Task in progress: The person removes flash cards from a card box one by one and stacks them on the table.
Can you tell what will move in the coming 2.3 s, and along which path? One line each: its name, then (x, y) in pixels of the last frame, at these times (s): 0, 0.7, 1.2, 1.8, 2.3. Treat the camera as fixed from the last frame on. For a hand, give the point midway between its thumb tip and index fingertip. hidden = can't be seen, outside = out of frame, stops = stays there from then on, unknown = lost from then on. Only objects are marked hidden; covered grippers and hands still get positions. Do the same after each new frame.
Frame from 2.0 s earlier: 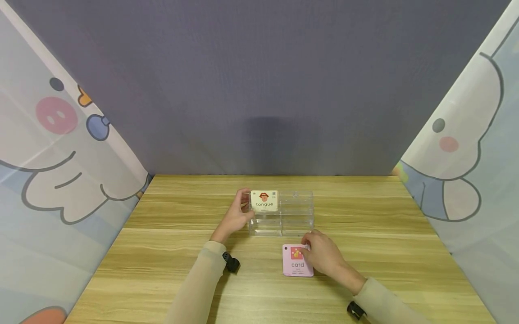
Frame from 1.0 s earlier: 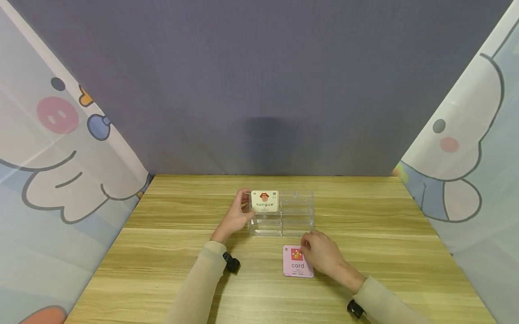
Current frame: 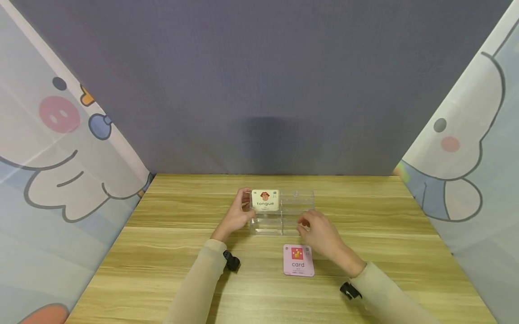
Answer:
right hand: (298, 231) (292, 216) (287, 206) (283, 196) (278, 191)

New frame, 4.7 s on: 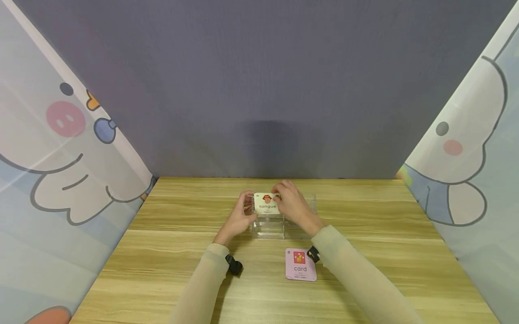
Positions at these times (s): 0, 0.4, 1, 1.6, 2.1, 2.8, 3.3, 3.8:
pale yellow 'tongue' flash card: (268, 203) (268, 203) (268, 201) (268, 199) (269, 195) (272, 197) (278, 200) (283, 201)
right hand: (272, 198) (273, 197) (274, 195) (272, 191) (274, 187) (279, 187) (286, 188) (292, 189)

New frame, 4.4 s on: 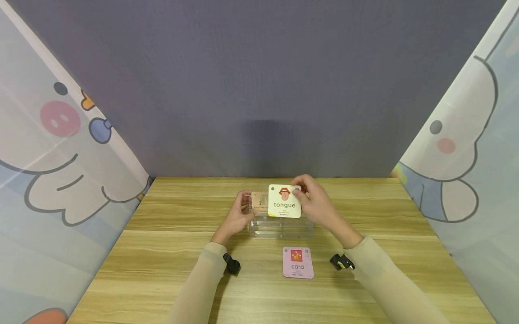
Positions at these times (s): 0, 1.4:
pale yellow 'tongue' flash card: (285, 201) (295, 209)
right hand: (294, 189) (307, 199)

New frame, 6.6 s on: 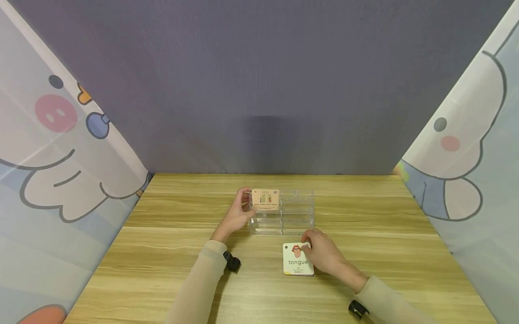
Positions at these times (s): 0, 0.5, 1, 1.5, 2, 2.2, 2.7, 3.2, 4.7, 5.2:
right hand: (304, 252) (303, 253) (304, 254) (302, 243) (299, 233) (299, 227) (295, 217) (291, 209) (278, 189) (274, 190)

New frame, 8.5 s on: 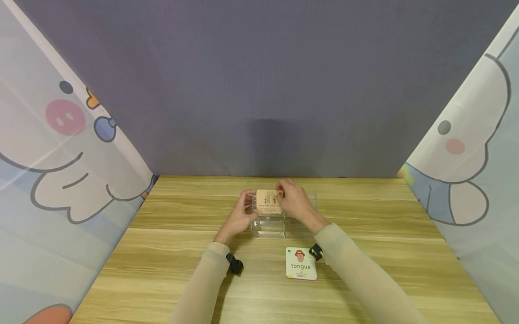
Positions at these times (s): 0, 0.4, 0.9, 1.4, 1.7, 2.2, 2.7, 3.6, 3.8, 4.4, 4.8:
peach 'play hide-and-seek' flash card: (269, 201) (269, 201) (269, 200) (270, 197) (271, 194) (274, 195) (279, 197) (286, 198) (287, 199) (290, 204) (293, 206)
right hand: (276, 195) (276, 195) (277, 193) (276, 190) (278, 188) (281, 186) (286, 186) (295, 186) (296, 187) (300, 192) (303, 194)

